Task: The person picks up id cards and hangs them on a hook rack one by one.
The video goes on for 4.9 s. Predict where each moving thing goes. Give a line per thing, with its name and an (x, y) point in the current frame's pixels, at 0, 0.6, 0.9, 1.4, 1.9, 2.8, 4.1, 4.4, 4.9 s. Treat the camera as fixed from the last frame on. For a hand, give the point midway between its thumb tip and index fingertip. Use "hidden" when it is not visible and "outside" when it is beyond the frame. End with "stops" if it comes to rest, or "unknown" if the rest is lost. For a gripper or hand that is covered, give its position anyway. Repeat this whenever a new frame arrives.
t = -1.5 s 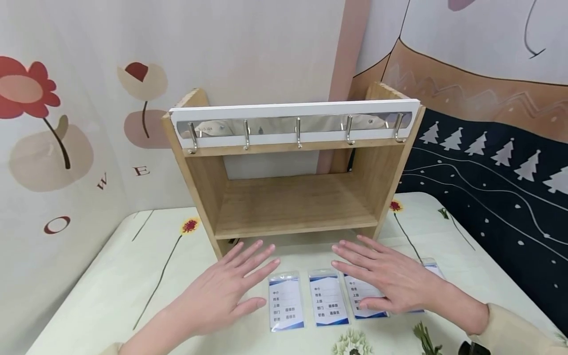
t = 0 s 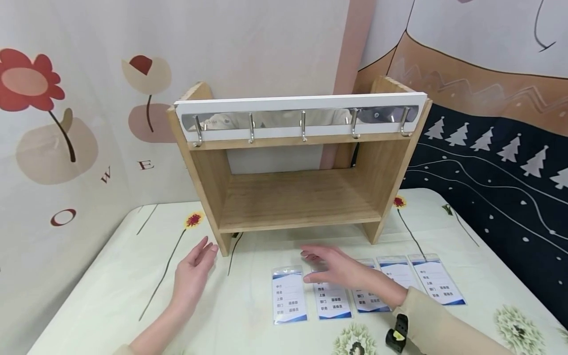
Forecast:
blue and white ID card in clear sleeve: (289, 296) (289, 296) (289, 296) (289, 296) (289, 296) (288, 295) (289, 294) (289, 285) (290, 270)
left hand: (202, 242) (208, 240) (213, 240) stops
right hand: (294, 264) (287, 265) (286, 268) (285, 275) (285, 278) (286, 279) (282, 276) (282, 266) (285, 250)

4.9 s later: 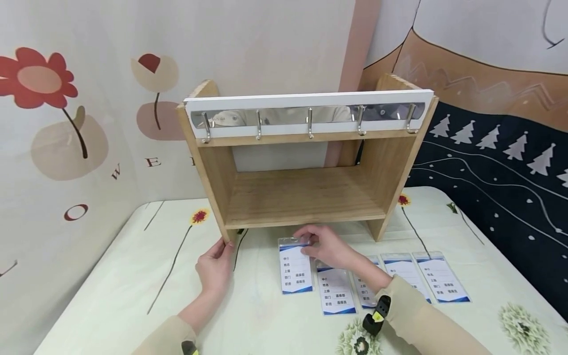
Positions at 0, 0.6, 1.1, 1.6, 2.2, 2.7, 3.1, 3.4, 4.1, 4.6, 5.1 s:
blue and white ID card in clear sleeve: (296, 266) (298, 259) (297, 253) (288, 237) (275, 217) (268, 206) (262, 201) (257, 199) (248, 191) (237, 177) (221, 172)
right hand: (290, 246) (294, 239) (292, 236) (285, 220) (274, 201) (268, 190) (263, 184) (259, 181) (248, 174) (240, 160) (225, 154)

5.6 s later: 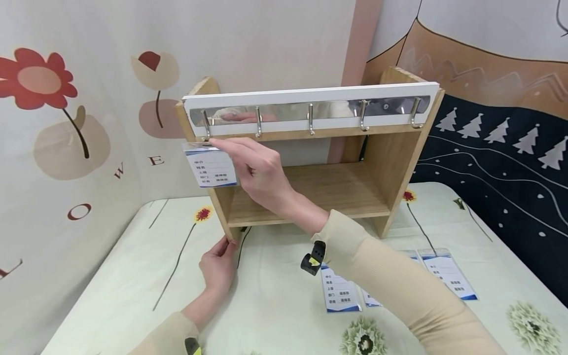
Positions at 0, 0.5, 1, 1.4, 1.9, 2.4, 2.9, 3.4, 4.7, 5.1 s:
right hand: (212, 148) (208, 143) (212, 141) (213, 142) (254, 181) (296, 235) (317, 248) (325, 258) (328, 265) (328, 264)

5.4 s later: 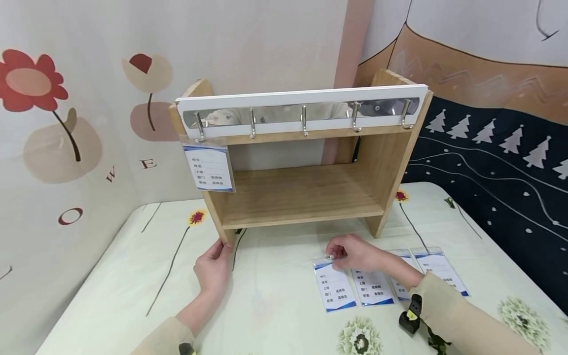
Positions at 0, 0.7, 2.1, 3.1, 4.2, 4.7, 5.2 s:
blue and white ID card in clear sleeve: (335, 285) (330, 276) (313, 259) (306, 235) (288, 198) (276, 184) (268, 168)
right hand: (322, 263) (318, 253) (310, 238) (305, 216) (293, 182) (283, 165) (275, 149)

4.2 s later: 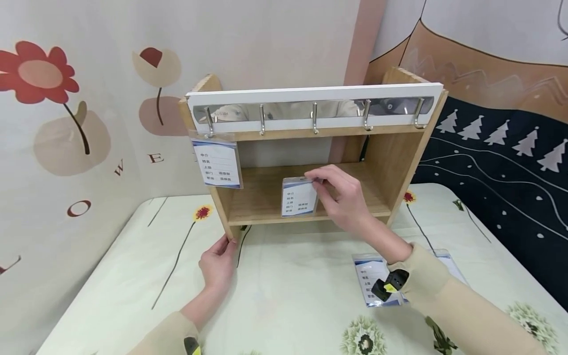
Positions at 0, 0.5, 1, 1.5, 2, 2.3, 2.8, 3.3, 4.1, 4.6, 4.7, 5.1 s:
blue and white ID card in clear sleeve: (299, 196) (288, 183) (281, 167) (268, 164) (264, 163) (263, 162) (266, 162) (263, 164) (260, 169) (265, 164) stops
right hand: (302, 181) (292, 163) (285, 147) (270, 141) (264, 137) (263, 136) (263, 135) (260, 135) (261, 136) (266, 135) (267, 135) (273, 140)

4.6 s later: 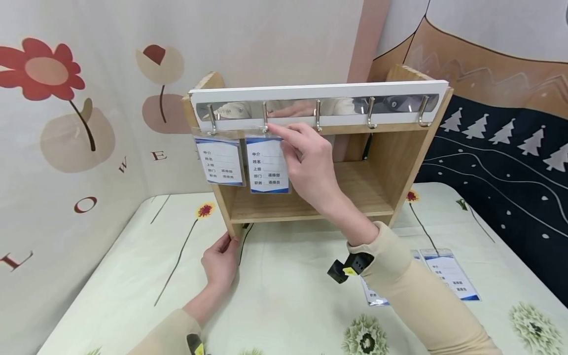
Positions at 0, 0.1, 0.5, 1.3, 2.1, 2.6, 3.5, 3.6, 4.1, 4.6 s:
right hand: (268, 133) (270, 133) (276, 138) (325, 199) (358, 232) (373, 247) (370, 257) stops

